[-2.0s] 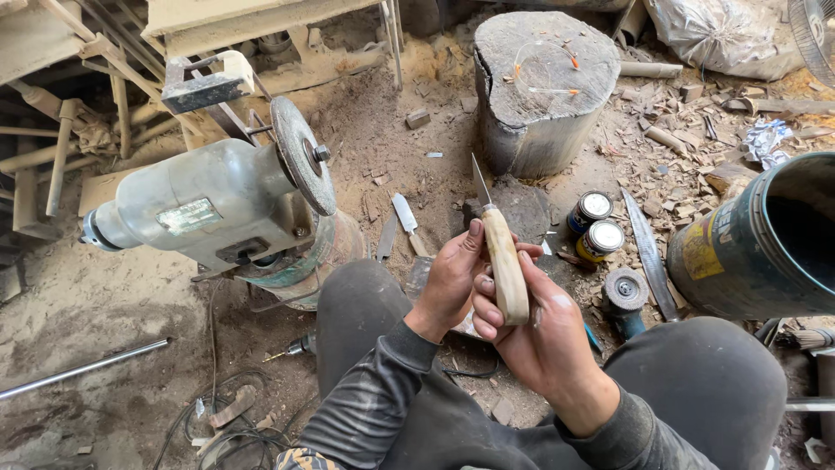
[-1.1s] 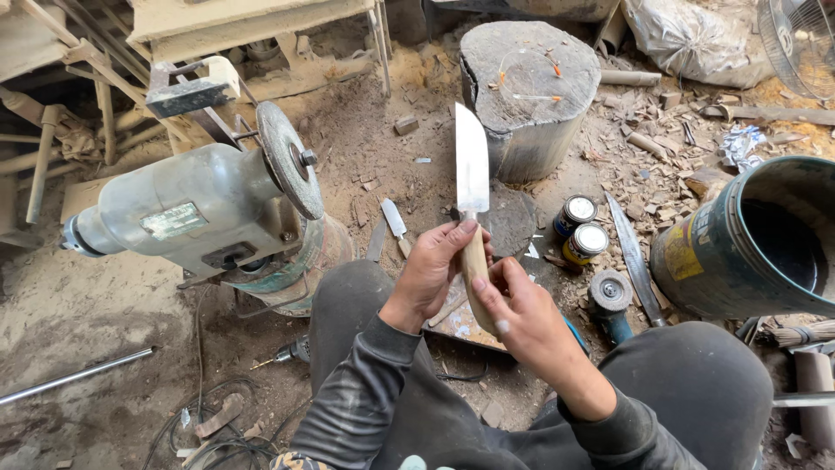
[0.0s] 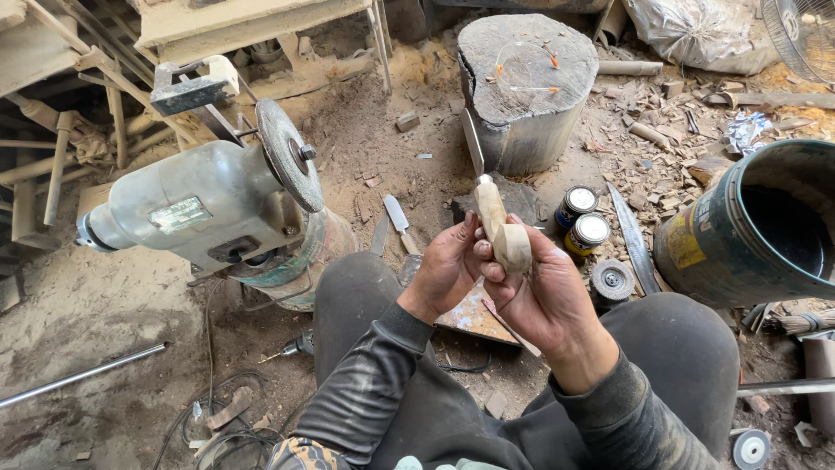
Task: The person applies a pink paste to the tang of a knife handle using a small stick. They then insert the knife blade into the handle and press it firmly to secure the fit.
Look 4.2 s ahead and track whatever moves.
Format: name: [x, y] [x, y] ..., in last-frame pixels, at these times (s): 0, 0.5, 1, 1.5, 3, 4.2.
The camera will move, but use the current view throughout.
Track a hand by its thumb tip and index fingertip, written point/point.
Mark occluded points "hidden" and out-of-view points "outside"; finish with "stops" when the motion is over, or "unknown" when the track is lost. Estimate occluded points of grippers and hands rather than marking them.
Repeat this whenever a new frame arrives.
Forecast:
steel knife blade: [472, 144] [465, 141] [504, 180] [646, 332] [519, 141] [441, 195]
wooden knife handle: [500, 226] [495, 244] [478, 288] [502, 263] [525, 239] [478, 283]
left hand: [462, 214]/[483, 231] [456, 211]/[493, 217] [424, 205]/[460, 204] [450, 217]/[477, 220] [456, 214]/[471, 215] [448, 164]/[438, 180]
right hand: [520, 219]/[485, 229] [510, 233]/[480, 242] [488, 300]/[478, 256] [490, 278]/[496, 260] [528, 239]/[517, 218] [467, 304]/[469, 292]

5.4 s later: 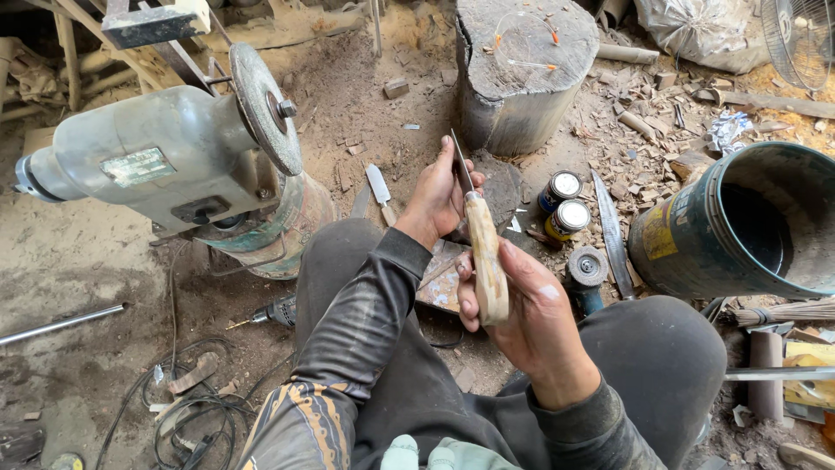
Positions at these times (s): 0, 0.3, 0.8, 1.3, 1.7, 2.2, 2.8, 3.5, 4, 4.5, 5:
steel knife blade: [463, 163] [462, 164] [457, 163] [442, 158] [446, 162] [448, 164] [442, 174] [444, 170] [383, 124] [411, 142] [400, 152]
wooden knife handle: [487, 260] [493, 259] [483, 262] [477, 273] [479, 269] [474, 276] [483, 306] [484, 302] [477, 311] [487, 301] [483, 300]
left hand: [442, 137]/[468, 163] [445, 142]/[467, 166] [439, 134]/[458, 160] [423, 125]/[433, 151] [427, 130]/[442, 152] [427, 132]/[447, 140] [417, 125]/[444, 135] [418, 122]/[442, 137] [336, 71]/[374, 83] [368, 99]/[408, 105] [360, 111]/[399, 111]
right hand: [512, 242]/[468, 240] [523, 241]/[477, 243] [505, 250]/[467, 237] [482, 264]/[455, 252] [487, 252]/[455, 246] [492, 267]/[455, 255] [484, 275]/[470, 294] [482, 272]/[471, 296] [491, 296]/[453, 290] [501, 293]/[466, 283] [496, 293]/[467, 280]

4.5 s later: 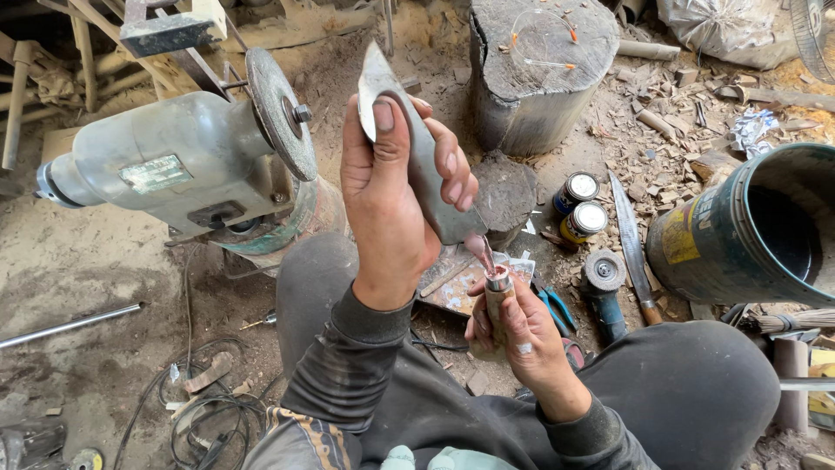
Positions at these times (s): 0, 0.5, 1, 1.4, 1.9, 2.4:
steel knife blade: [420, 154] [409, 164] [476, 240] [478, 247] [448, 248] [448, 255]
wooden knife handle: [497, 311] [493, 308] [537, 251] [522, 261] [482, 203] [471, 197]
small paste applicator stick: hidden hidden [495, 306] [495, 306] [478, 302] [468, 310]
left hand: [376, 112]/[417, 116] [368, 125]/[408, 123] [500, 215]/[514, 216] [501, 226]/[506, 227] [460, 199]/[461, 215] [457, 196]/[475, 209]
right hand: [512, 303]/[476, 292] [506, 303]/[476, 287] [554, 269]/[556, 239] [528, 280]/[532, 252] [490, 305]/[471, 279] [485, 321]/[462, 305]

